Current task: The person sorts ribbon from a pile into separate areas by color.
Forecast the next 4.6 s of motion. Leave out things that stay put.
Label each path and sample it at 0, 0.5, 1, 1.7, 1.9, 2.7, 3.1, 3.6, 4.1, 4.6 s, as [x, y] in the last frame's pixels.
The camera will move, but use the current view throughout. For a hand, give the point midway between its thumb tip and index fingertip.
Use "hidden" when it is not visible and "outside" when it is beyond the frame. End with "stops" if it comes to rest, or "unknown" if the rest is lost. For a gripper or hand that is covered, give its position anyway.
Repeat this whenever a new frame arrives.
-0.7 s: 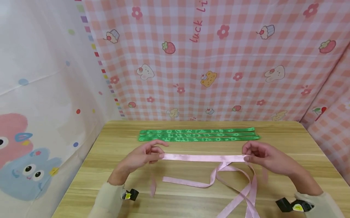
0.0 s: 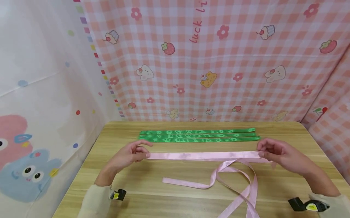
pink satin ribbon: [245, 163] [245, 163] [245, 163] [245, 163] [245, 163] [245, 163] [245, 163] [234, 162] [222, 169] [214, 174]
left hand: [152, 148] [142, 147] [136, 148] [133, 145] [135, 143] [135, 146] [136, 143] [194, 156] [215, 168] [206, 171]
right hand: [254, 151] [259, 149] [265, 149] [268, 147] [266, 147] [266, 149] [262, 147] [230, 157] [220, 164] [213, 169]

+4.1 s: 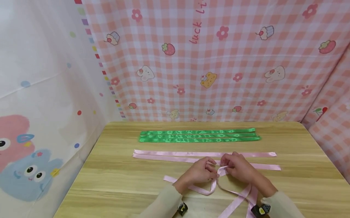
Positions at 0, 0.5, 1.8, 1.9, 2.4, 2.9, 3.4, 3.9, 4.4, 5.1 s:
pink satin ribbon: [223, 169] [215, 173] [213, 163] [211, 161] [203, 158] [203, 157] [204, 158] [206, 171] [205, 162] [205, 163]
left hand: [215, 168] [206, 171] [199, 152] [189, 151] [149, 150] [138, 147] [131, 149] [132, 158] [132, 154] [131, 156]
right hand: [220, 164] [213, 169] [225, 157] [229, 154] [254, 155] [264, 155] [272, 155] [277, 168] [271, 157] [271, 157]

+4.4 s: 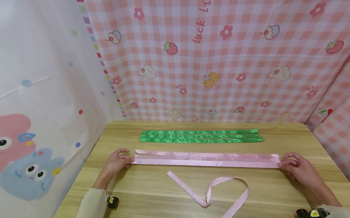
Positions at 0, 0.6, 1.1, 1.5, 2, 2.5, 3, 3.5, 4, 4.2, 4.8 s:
pink satin ribbon: [217, 180] [217, 180] [217, 180] [217, 180] [216, 183] [206, 175] [209, 169] [210, 175] [204, 168] [204, 167] [202, 179]
left hand: [133, 154] [132, 155] [133, 154] [185, 170] [208, 177] [201, 164] [196, 159] [189, 161] [168, 159] [159, 158] [137, 167]

